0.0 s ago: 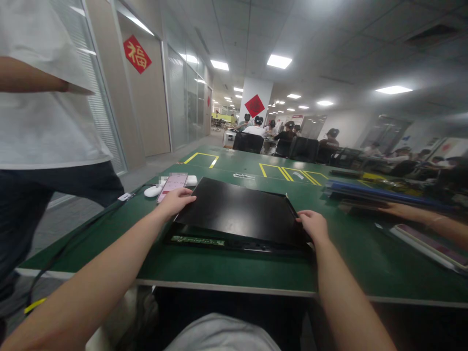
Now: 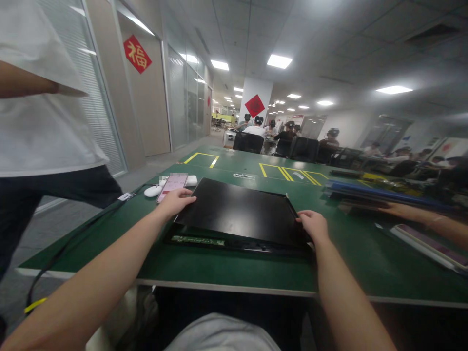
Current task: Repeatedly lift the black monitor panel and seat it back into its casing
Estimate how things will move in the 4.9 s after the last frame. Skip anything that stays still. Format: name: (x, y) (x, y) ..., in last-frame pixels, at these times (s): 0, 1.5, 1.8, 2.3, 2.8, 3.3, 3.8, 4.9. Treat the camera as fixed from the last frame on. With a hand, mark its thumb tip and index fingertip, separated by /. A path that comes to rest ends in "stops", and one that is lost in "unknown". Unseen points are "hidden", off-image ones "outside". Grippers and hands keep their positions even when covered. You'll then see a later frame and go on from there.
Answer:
left hand: (199, 199)/(195, 196) (196, 207)/(194, 208) (201, 209)/(201, 203) (207, 222)/(209, 208) (192, 234)/(209, 210) (189, 232)/(210, 209) (201, 215)/(207, 203) (187, 209)/(197, 207)
right hand: (303, 218)/(297, 215) (302, 218)/(297, 214) (303, 218)/(297, 214) (290, 219)/(284, 211) (290, 220)/(282, 214) (291, 221)/(282, 215) (295, 217)/(288, 211) (299, 225)/(291, 217)

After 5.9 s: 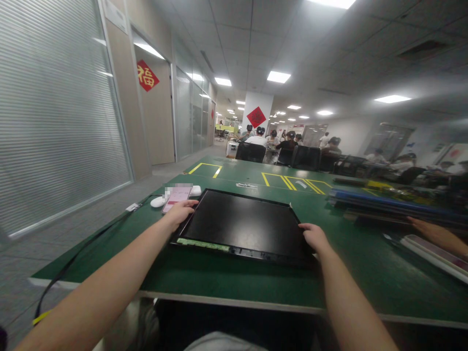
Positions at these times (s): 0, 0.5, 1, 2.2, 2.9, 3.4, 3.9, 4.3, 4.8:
black monitor panel: (245, 219) (246, 220) (246, 219) (244, 216) (249, 206) (262, 213) (305, 204) (323, 212) (326, 216)
left hand: (196, 212)/(200, 202) (204, 213)/(204, 204) (206, 214)/(205, 205) (205, 204)/(206, 195) (198, 194)/(197, 181) (204, 199)/(208, 194) (212, 217)/(212, 211) (213, 220)/(213, 215) (213, 222)/(212, 216)
right hand: (306, 236)/(297, 227) (306, 237)/(297, 227) (306, 237)/(297, 227) (302, 232)/(297, 225) (306, 215)/(303, 214) (319, 217)/(317, 216) (333, 219)/(334, 218) (341, 224)/(346, 220) (338, 224)/(347, 223)

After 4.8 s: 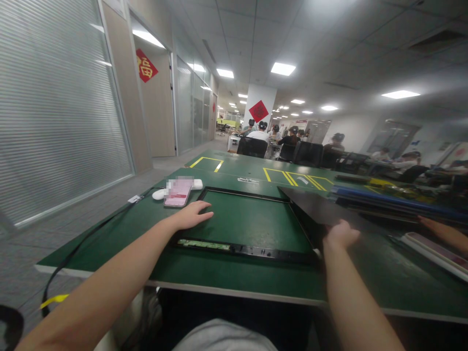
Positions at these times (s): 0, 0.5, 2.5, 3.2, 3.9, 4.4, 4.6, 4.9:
black monitor panel: (327, 212) (316, 208) hidden (267, 202) (243, 203) (245, 208) stops
left hand: (214, 215)/(213, 209) (213, 216)/(213, 208) (211, 208)/(211, 203) (206, 193)/(212, 195) (192, 188)/(197, 181) (196, 195)/(200, 189) (198, 197)/(199, 189) (200, 198)/(201, 191)
right hand: (338, 220)/(347, 220) (327, 222)/(333, 222) unknown

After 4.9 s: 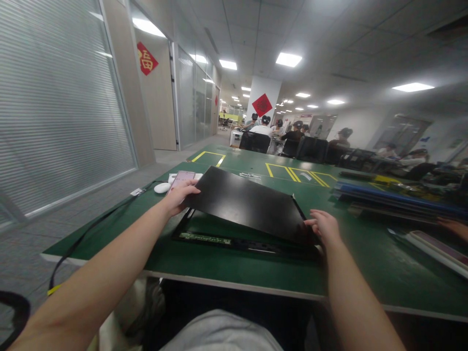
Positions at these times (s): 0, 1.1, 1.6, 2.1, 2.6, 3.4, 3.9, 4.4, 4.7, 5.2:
black monitor panel: (249, 203) (249, 207) (250, 208) (250, 209) (250, 209) (249, 214) stops
left hand: (201, 192)/(202, 185) (204, 198)/(203, 191) (209, 198)/(204, 195) (209, 200)/(209, 193) (209, 199)/(205, 191) (203, 201)/(202, 203) (200, 202)/(202, 205) (201, 202)/(202, 205) (201, 203)/(203, 202) (210, 217)/(215, 205)
right hand: (310, 215)/(309, 211) (311, 216)/(309, 214) (309, 218)/(307, 218) (309, 219)/(307, 218) (309, 219)/(307, 219) (309, 217)/(307, 218) (308, 217)/(306, 218) (308, 217)/(307, 218) (309, 218)/(307, 219) (303, 216)/(299, 212)

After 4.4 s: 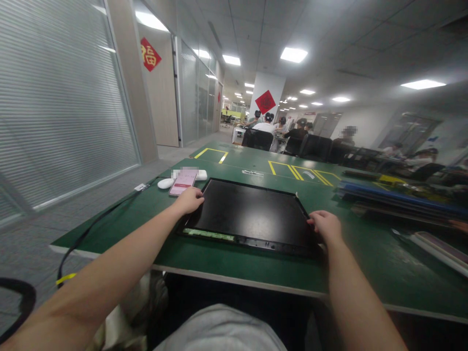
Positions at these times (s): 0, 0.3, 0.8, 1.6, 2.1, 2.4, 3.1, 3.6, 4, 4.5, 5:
left hand: (204, 198)/(205, 202) (204, 199)/(206, 198) (213, 213)/(218, 201) (200, 229)/(221, 208) (201, 227)/(221, 209) (202, 225)/(219, 208) (196, 202)/(206, 202) (198, 200)/(206, 199) (198, 200)/(206, 197) (197, 201)/(207, 197) (199, 202)/(210, 193)
right hand: (311, 216)/(310, 217) (312, 216)/(309, 217) (306, 214)/(302, 211) (297, 220)/(290, 214) (297, 220)/(291, 214) (298, 220)/(291, 214) (309, 221)/(304, 218) (311, 225)/(304, 219) stops

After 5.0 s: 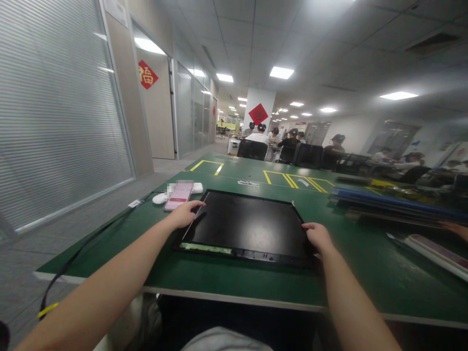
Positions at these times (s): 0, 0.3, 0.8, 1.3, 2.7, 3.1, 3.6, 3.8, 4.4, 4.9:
black monitor panel: (247, 221) (248, 217) (249, 216) (249, 217) (248, 218) (247, 215) (250, 214) (251, 209) (256, 206) (282, 204)
left hand: (195, 216)/(206, 206) (199, 211)/(206, 197) (204, 208)/(202, 197) (204, 211)/(208, 200) (205, 210)/(208, 199) (208, 204)/(210, 195) (208, 201)/(211, 188) (208, 200)/(210, 186) (200, 194)/(203, 184) (209, 207)/(208, 198)
right hand: (308, 235)/(301, 227) (309, 235)/(302, 227) (309, 234)/(301, 227) (309, 234)/(301, 227) (307, 235)/(300, 227) (308, 235)/(300, 227) (306, 226)/(303, 223) (304, 222)/(303, 223) (313, 213)/(305, 214) (327, 215)/(322, 215)

